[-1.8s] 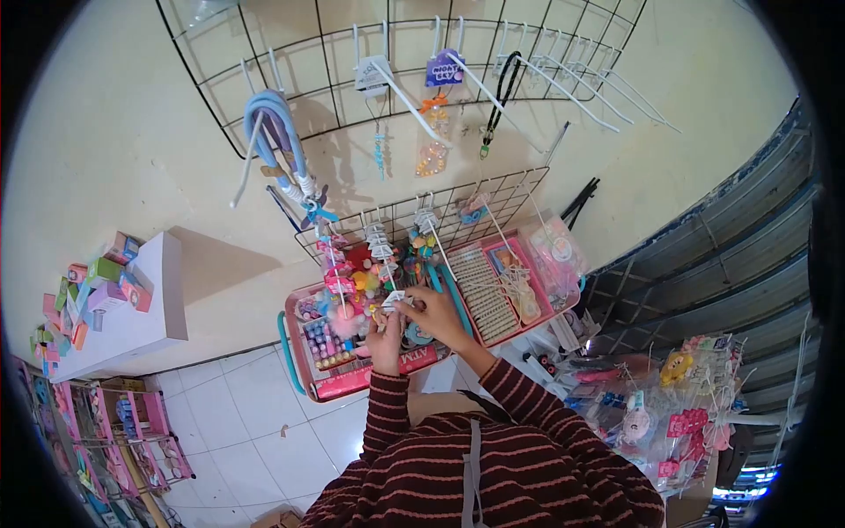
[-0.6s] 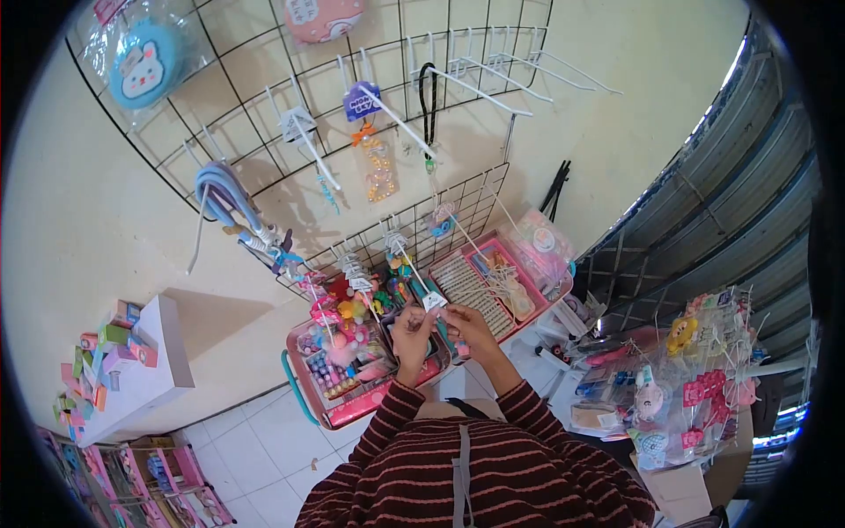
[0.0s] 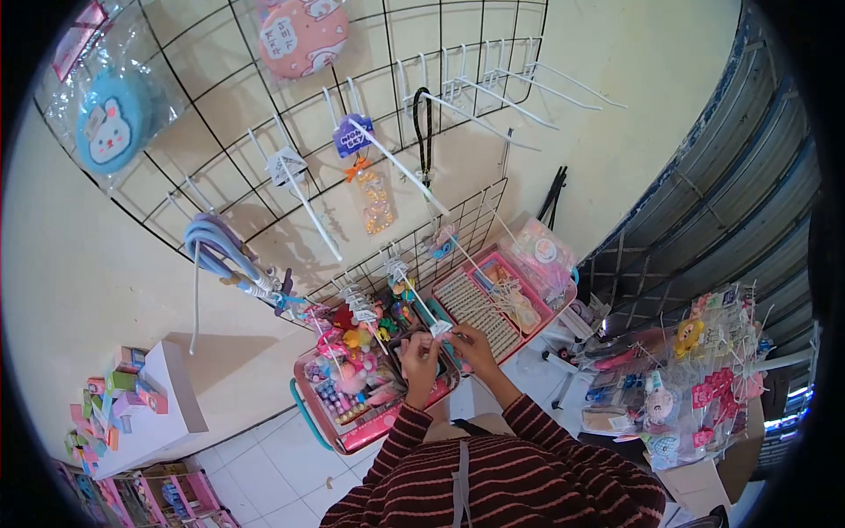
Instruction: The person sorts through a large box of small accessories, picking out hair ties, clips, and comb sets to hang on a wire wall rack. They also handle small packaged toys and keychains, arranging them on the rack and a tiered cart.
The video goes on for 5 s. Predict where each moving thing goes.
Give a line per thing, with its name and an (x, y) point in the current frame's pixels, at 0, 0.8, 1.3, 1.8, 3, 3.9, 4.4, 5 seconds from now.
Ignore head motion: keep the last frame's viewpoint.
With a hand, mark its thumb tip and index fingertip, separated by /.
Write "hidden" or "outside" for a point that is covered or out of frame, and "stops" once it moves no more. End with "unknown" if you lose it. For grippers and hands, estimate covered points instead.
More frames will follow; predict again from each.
small charm keychain on white card: (440, 331) (443, 330) (409, 286) hidden hidden hidden hidden hidden
left hand: (436, 336)/(432, 337) (437, 337)/(433, 342) (419, 326)/(404, 317) (488, 386)/(476, 374) (726, 481)/(730, 475) (723, 446)/(724, 438) (698, 461)/(706, 449) (700, 460)/(705, 449)
right hand: (449, 333)/(449, 334) (450, 337)/(450, 338) (417, 292)/(420, 290) (527, 395)/(531, 377) (703, 518)/(705, 512) (731, 430)/(729, 425) (714, 421)/(717, 415) (712, 414)/(713, 406)

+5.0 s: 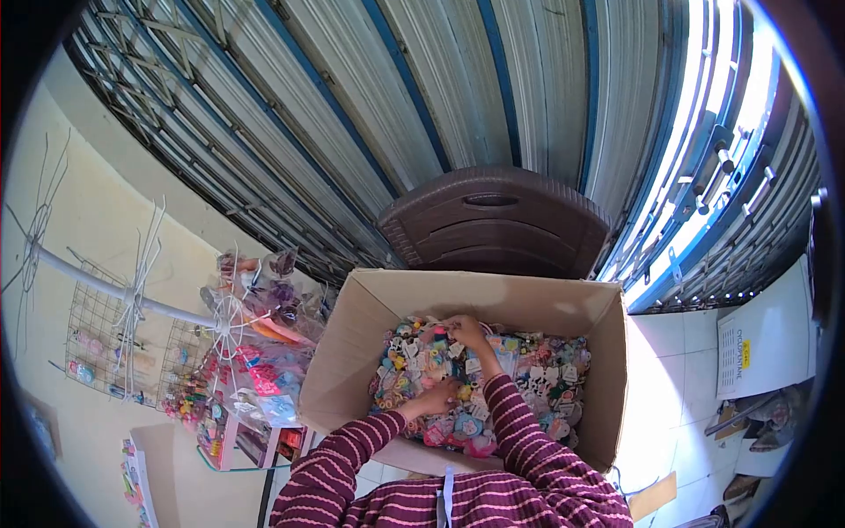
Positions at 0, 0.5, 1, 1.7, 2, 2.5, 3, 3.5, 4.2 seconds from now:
pink strap keychain: (442, 330) (409, 316) (346, 368) (190, 496) (195, 490) (151, 395) (131, 350) (125, 335) (123, 337)
blue strap keychain: hidden (429, 365) (271, 418) (193, 484) (184, 484) (181, 449) (163, 423) (150, 401) (136, 372)
left hand: (456, 403)/(462, 383) (431, 375)/(435, 365) (265, 435)/(251, 404) (193, 497)/(200, 491) (189, 490)/(194, 486) (183, 448)/(178, 444) (165, 422)/(160, 419) (155, 404)/(148, 398) (134, 380)/(139, 369)
right hand: (448, 332)/(444, 322) (450, 323)/(438, 297) (390, 358)/(374, 331) (207, 503)/(197, 492) (205, 495)/(208, 492) (158, 401)/(158, 398) (136, 354)/(137, 351) (129, 339)/(131, 336) (146, 354)/(146, 347)

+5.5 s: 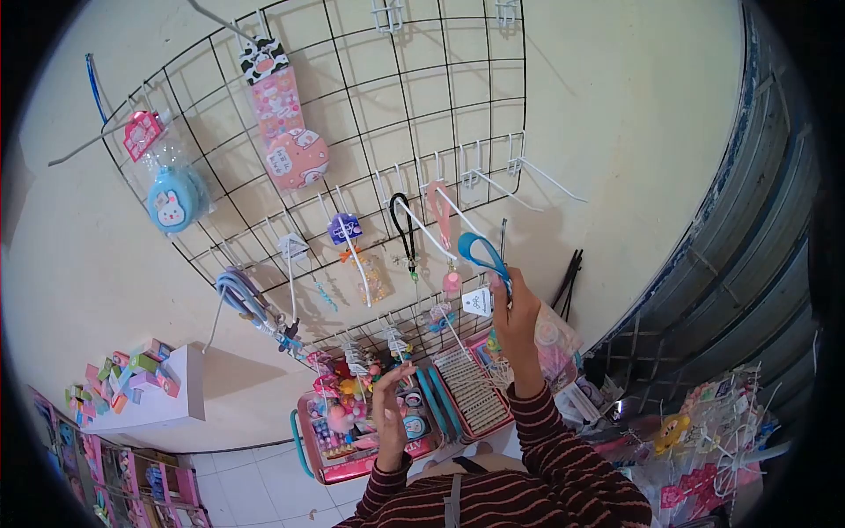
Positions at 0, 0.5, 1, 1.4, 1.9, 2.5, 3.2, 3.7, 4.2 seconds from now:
blue strap keychain: (495, 265) (475, 239) (448, 238) stops
left hand: (389, 410)/(399, 369) (379, 408)/(391, 370) (414, 422)/(437, 406) (533, 517)/(541, 492) unknown
right hand: (498, 280)/(499, 274) (481, 259)/(483, 258) (491, 361)/(525, 338) outside unknown

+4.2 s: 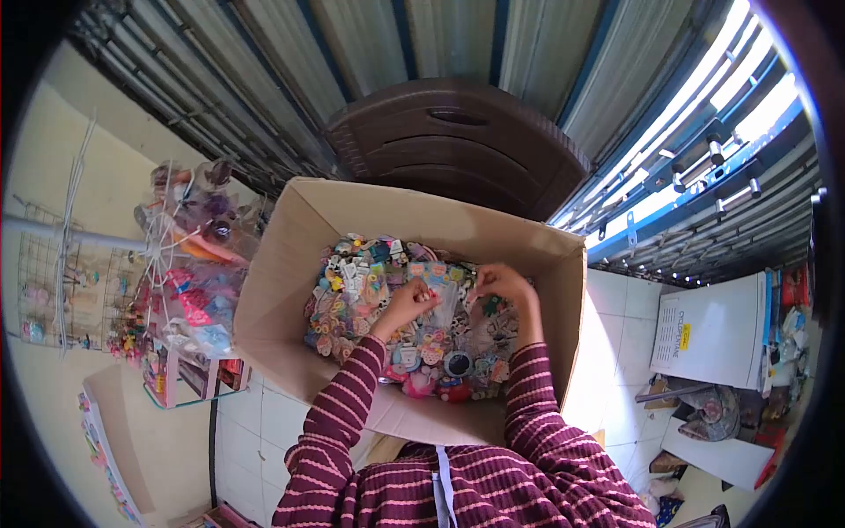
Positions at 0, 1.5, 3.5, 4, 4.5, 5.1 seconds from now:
packaged comb and mirror set with cow-print header: (478, 301) (93, 389) (38, 302) stops
red and cream charm keychain on white card: (426, 296) (136, 449) (81, 361) (112, 354) (127, 347) (113, 315)
left hand: (438, 303)/(424, 296) (142, 462)/(141, 454) (81, 371)/(82, 365) (111, 364)/(111, 357) (136, 362)/(135, 356) (113, 367)/(115, 362)
right hand: (475, 296)/(479, 290) (74, 384)/(66, 376) (42, 320)/(38, 312) (114, 349)/(116, 350) (126, 344)/(129, 346) (126, 331)/(129, 327)

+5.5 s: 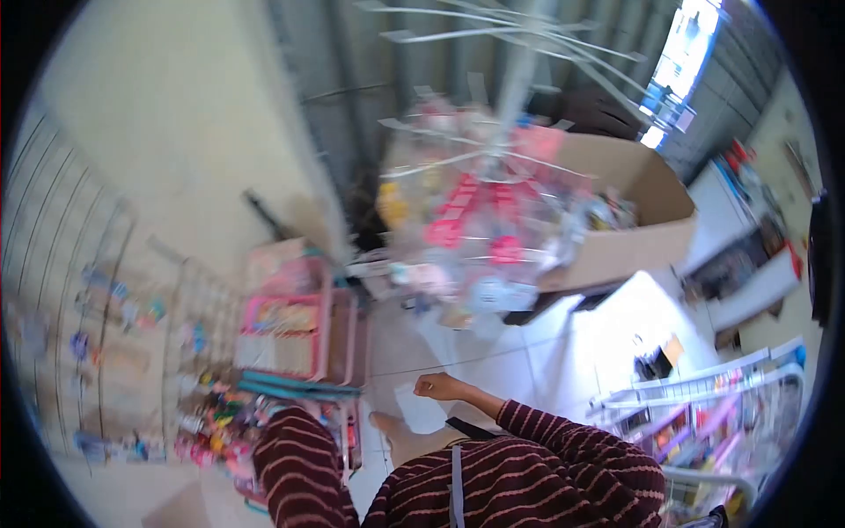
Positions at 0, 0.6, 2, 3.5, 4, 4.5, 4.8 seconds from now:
small pink charm keychain on white card: hidden hidden hidden (674, 228) (554, 436) (318, 403) (268, 393)
green charm keychain on white card: hidden hidden hidden (641, 298) (567, 441) (403, 469) (343, 468)
left hand: outside (613, 318)/(629, 314) (610, 196)/(599, 187) (630, 306)/(630, 279) (549, 440)/(552, 428) (379, 469)/(393, 459) (325, 465)/(331, 455)
right hand: (416, 391)/(418, 389) (613, 321)/(607, 322) (611, 194)/(611, 194) (688, 241)/(678, 244) (563, 420)/(547, 426) (326, 405)/(338, 410) (266, 391)/(273, 398)

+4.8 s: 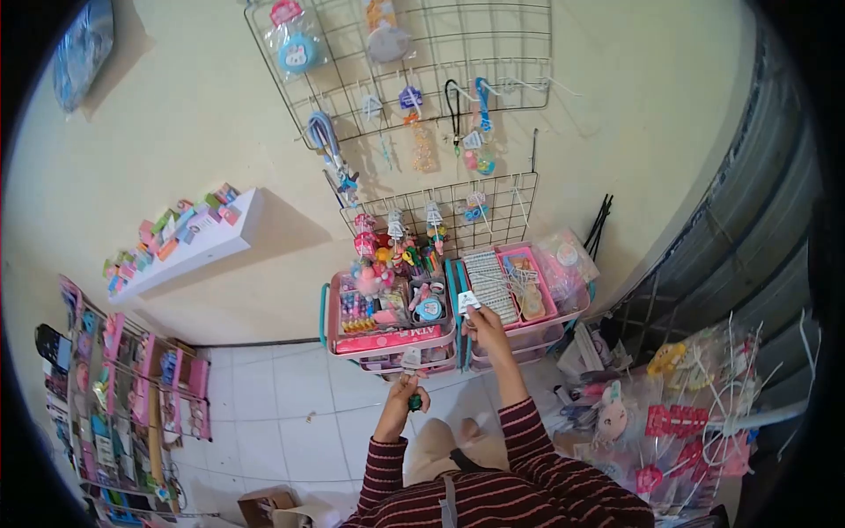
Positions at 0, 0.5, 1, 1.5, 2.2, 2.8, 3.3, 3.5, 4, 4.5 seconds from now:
small pink charm keychain on white card: (467, 306) (439, 250) (442, 249) (437, 223) hidden hidden hidden hidden hidden hidden
green charm keychain on white card: (415, 393) (388, 299) (393, 283) (410, 278) (437, 256) (436, 226) hidden hidden hidden hidden
left hand: (414, 377)/(425, 380) (379, 296)/(396, 311) (384, 281)/(399, 296) (403, 275)/(417, 291) (421, 279)/(436, 287) (423, 305)/(430, 312) (473, 375)/(480, 373) (517, 493)/(526, 489) outside unknown
right hand: (469, 305)/(464, 313) (441, 249)/(439, 259) (443, 248)/(440, 254) (450, 238)/(455, 236) (440, 254)/(436, 257) (438, 232)/(440, 231) (483, 410)/(485, 406) (522, 514)/(524, 509) outside unknown

